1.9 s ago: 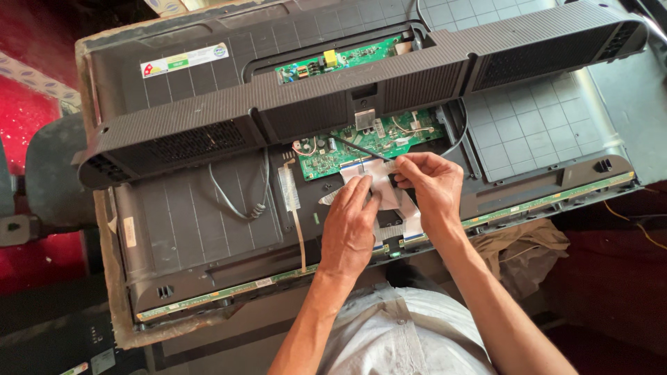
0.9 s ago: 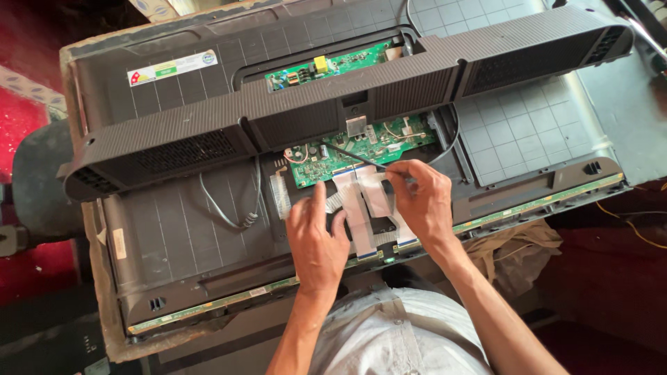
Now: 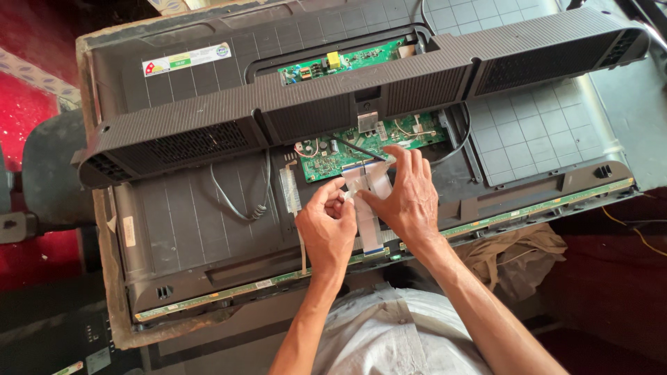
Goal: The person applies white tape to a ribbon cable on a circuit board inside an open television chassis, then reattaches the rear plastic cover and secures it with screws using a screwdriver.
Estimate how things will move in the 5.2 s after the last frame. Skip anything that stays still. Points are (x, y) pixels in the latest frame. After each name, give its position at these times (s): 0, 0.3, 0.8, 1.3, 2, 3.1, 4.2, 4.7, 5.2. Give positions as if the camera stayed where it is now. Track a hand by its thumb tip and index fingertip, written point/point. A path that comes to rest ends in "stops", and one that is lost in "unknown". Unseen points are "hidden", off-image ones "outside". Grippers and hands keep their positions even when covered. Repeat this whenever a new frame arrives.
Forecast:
strip of white tape: (362, 182) (361, 183) (368, 182) (379, 178) (411, 150) (336, 228) (334, 176) (333, 176) (307, 174)
left hand: (348, 199)/(341, 181) (354, 201)/(338, 179) (366, 209)/(344, 183) (366, 227)/(371, 200) (370, 234)/(380, 197) (353, 201)/(338, 215) (347, 170)/(329, 180) (346, 169)/(328, 179) (323, 175)/(311, 186)
right hand: (362, 195)/(388, 149) (362, 194)/(380, 145) (381, 195)/(373, 188) (391, 183)/(384, 171) (418, 148)/(412, 139) (393, 177)/(390, 159) (365, 205)/(364, 180) (365, 204)/(362, 177) (359, 207)/(358, 175)

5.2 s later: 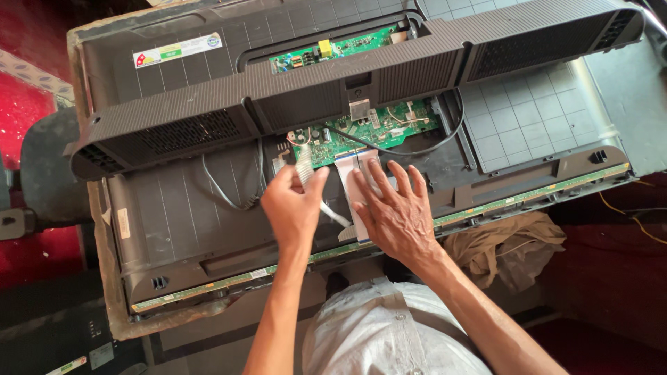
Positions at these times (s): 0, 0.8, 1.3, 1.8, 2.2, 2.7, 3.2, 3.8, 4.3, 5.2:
strip of white tape: (305, 170) (321, 187) (334, 186) (335, 175) (338, 174) (312, 166) (349, 170) (348, 173) (341, 175) (343, 170)
left hand: (322, 171)/(310, 182) (323, 189)/(295, 179) (328, 183)/(326, 183) (317, 179)/(315, 180) (324, 180)/(323, 180) (300, 172)/(294, 166) (334, 176)/(329, 174) (333, 177)/(326, 173) (332, 177)/(325, 172) (341, 186)/(346, 172)
right hand: (357, 203)/(357, 171) (345, 219)/(354, 178) (347, 212)/(361, 187) (346, 209)/(358, 177) (349, 204)/(358, 175) (347, 207)/(358, 169) stops

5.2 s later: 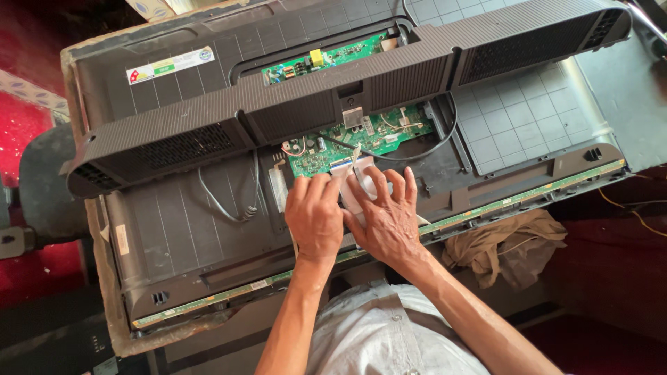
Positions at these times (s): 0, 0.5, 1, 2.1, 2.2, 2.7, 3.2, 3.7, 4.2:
left hand: (337, 191)/(340, 176) (341, 195)/(344, 173) (342, 200)/(344, 181) (339, 208)/(349, 175) (340, 208)/(349, 176) (347, 204)/(349, 172) (358, 202)/(354, 180) (358, 204)/(350, 173) (358, 203)/(353, 171)
right hand: (345, 215)/(351, 176) (346, 218)/(352, 180) (347, 219)/(359, 186) (345, 227)/(361, 179) (345, 226)/(370, 179) (349, 220)/(375, 176) (343, 229)/(369, 170) (358, 227)/(386, 161) (388, 206)/(374, 171)

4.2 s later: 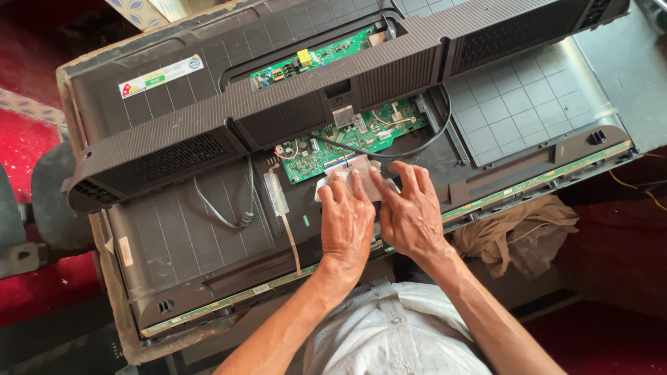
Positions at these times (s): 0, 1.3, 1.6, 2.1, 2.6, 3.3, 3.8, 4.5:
long black ribbed plastic cover: (336, 90) (336, 90) (336, 90) (336, 90) (336, 90) (326, 91) (331, 93) (386, 240)
left hand: (358, 202)/(351, 169) (349, 226)/(358, 212) (348, 244)/(358, 226) (343, 246)/(353, 227) (299, 225)/(287, 195) (208, 171)/(184, 103) (200, 176)/(176, 109) (257, 304)/(234, 241)
right hand: (387, 204)/(371, 169) (426, 205)/(425, 185) (423, 216)/(424, 208) (422, 214)/(424, 207) (413, 178)/(427, 149) (436, 82)/(394, 13) (454, 81)/(414, 8) (532, 208)/(497, 137)

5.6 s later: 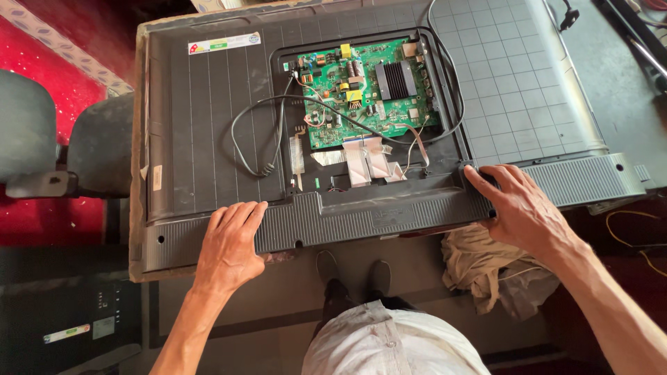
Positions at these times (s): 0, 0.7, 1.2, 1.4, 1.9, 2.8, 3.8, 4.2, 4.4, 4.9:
thin red and black wire: (331, 189) (331, 189) (331, 189) (331, 189) (304, 189) (323, 167) (329, 161) stops
left hand: (264, 253)/(261, 204) (263, 252)/(261, 207) (262, 253)/(257, 205) (265, 259)/(256, 204) (286, 178)/(293, 183) (308, 147)/(315, 142) (314, 147)/(315, 147) stops
right hand: (492, 223)/(466, 164) (492, 227)/(466, 166) (490, 221)/(464, 163) (488, 220)/(467, 165) (489, 221)/(467, 164) (483, 221)/(459, 163) (474, 224)/(456, 162) stops

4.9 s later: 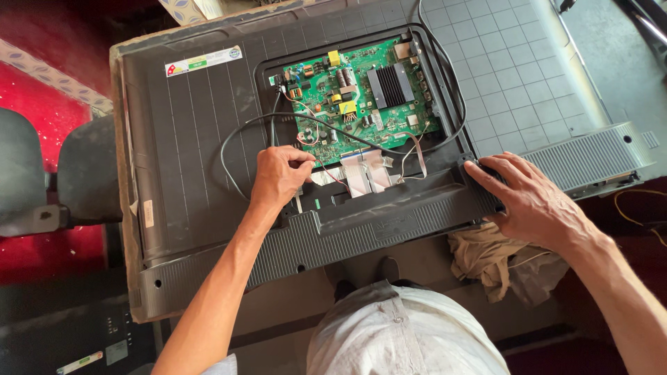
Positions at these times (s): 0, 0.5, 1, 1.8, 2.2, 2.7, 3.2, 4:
long black ribbed plastic cover: (386, 216) (384, 215) (392, 215) (392, 217) (392, 216) (397, 220) (395, 220) (400, 228)
left hand: (309, 162)/(312, 159) (308, 182)/(303, 156) (275, 279)/(271, 222) (270, 276)/(268, 216) (271, 278)/(270, 217) (280, 276)/(273, 219) (283, 277)/(276, 220) (282, 281)/(276, 226)
right hand: (487, 220)/(462, 161) (487, 220)/(461, 160) (507, 210)/(493, 145) (511, 212)/(492, 153) (512, 214)/(494, 154) (509, 220)/(495, 158) (511, 220)/(493, 159) (515, 228)/(489, 165)

